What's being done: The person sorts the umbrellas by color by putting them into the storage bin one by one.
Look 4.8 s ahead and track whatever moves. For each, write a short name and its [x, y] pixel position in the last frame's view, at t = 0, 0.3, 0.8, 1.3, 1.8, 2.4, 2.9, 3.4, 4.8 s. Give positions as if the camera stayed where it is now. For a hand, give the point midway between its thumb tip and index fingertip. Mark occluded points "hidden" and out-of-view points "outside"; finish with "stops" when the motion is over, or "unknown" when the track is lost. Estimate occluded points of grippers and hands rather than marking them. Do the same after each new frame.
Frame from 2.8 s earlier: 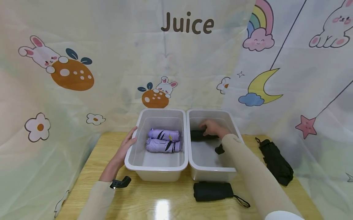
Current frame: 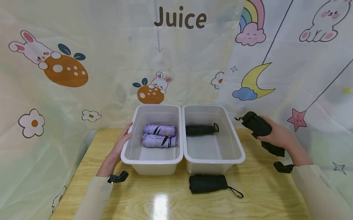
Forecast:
larger black folded umbrella: [264, 133] [249, 125] [218, 123] [206, 130] [204, 133] [203, 134] [202, 135] [202, 137] [201, 138]
right hand: [261, 127] [246, 122] [215, 122] [203, 129] [201, 133] [201, 134] [199, 133] [197, 134] [200, 191]

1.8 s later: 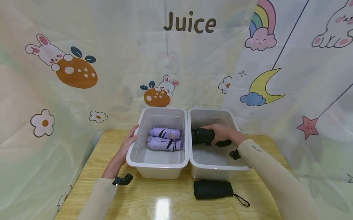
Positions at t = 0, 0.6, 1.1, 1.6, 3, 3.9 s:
black folded umbrella with strap: [213, 189] [213, 189] [213, 189] [213, 189] [213, 190] [211, 197]
right hand: [207, 137] [206, 138] [205, 137] [203, 138] [205, 196] [201, 198]

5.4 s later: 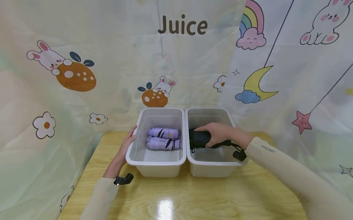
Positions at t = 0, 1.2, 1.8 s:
black folded umbrella with strap: [211, 139] [206, 147] [205, 153]
right hand: [201, 140] [197, 148] [201, 146]

